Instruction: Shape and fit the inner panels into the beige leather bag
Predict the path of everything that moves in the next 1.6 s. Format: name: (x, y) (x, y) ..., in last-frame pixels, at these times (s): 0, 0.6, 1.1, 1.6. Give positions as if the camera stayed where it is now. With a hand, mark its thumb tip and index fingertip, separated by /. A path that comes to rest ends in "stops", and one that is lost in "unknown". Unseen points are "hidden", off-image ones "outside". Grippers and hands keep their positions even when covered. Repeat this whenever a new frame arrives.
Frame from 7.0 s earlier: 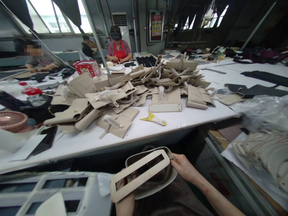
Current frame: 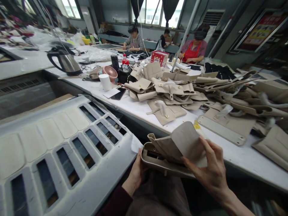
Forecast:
inner lining with cream base panel: (187, 144) (198, 135) (176, 150) (171, 150)
right hand: (186, 155)/(203, 138) (193, 150)/(221, 131) (184, 161)/(189, 143) (176, 157)/(170, 139)

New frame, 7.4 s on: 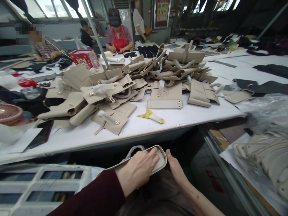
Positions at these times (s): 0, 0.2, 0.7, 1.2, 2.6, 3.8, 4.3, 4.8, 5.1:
beige leather bag: (144, 163) (144, 164) (141, 162) (138, 165) (131, 178) (131, 176) (130, 175) (131, 177) (132, 178)
inner lining with cream base panel: (146, 163) (146, 164) (145, 163) (141, 168) (131, 176) (131, 174) (130, 173) (128, 175) (127, 176)
left hand: (149, 167)/(155, 161) (147, 167)/(156, 162) (148, 165)/(153, 162) (149, 163)/(152, 164) (158, 149)/(161, 153) (154, 149)/(159, 151) (135, 143)/(139, 139) (86, 166)/(97, 161) (93, 184)/(108, 175)
right hand: (165, 151)/(159, 160) (161, 159)/(161, 163) (162, 155)/(164, 166) (161, 154)/(163, 163) (161, 156)/(158, 158) (157, 149)/(154, 155) (154, 149)/(153, 144) unknown

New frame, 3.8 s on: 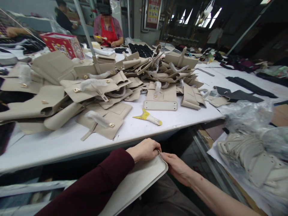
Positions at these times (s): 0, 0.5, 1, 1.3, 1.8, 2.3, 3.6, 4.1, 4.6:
beige leather bag: (134, 187) (131, 185) (134, 188) (136, 190) (140, 185) stops
inner lining with cream base panel: (134, 185) (131, 183) (132, 187) (133, 189) (141, 179) (140, 181) (137, 185) (138, 185) (140, 183)
left hand: (157, 153)/(161, 155) (138, 149)/(141, 144) (77, 184)/(90, 174) (85, 205)/(104, 189) (91, 214)/outside (82, 213)/(94, 212) (92, 207)/(103, 192) (91, 210)/(101, 192) (96, 205)/(102, 188)
right hand: (161, 154)/(157, 160) (157, 153)/(153, 147) unknown

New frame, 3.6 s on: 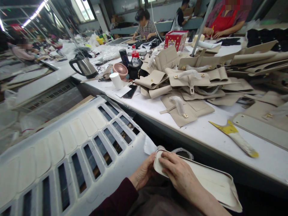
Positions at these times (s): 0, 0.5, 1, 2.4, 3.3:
beige leather bag: (196, 181) (196, 183) (198, 183) (196, 176) (191, 173)
inner lining with cream base panel: (197, 180) (198, 181) (199, 181) (199, 176) (193, 173)
left hand: (156, 155)/(162, 155) (156, 156)/(162, 153) (160, 157)/(163, 152) (213, 174)/(223, 172) (208, 182)/(222, 176)

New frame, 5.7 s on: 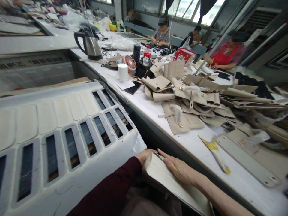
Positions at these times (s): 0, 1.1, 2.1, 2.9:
beige leather bag: (176, 187) (178, 187) (178, 185) (182, 183)
inner lining with cream base panel: (176, 185) (178, 184) (179, 182) (181, 184)
right hand: (165, 159)/(159, 150) (159, 154)/(151, 149) (200, 170)/(189, 164) unknown

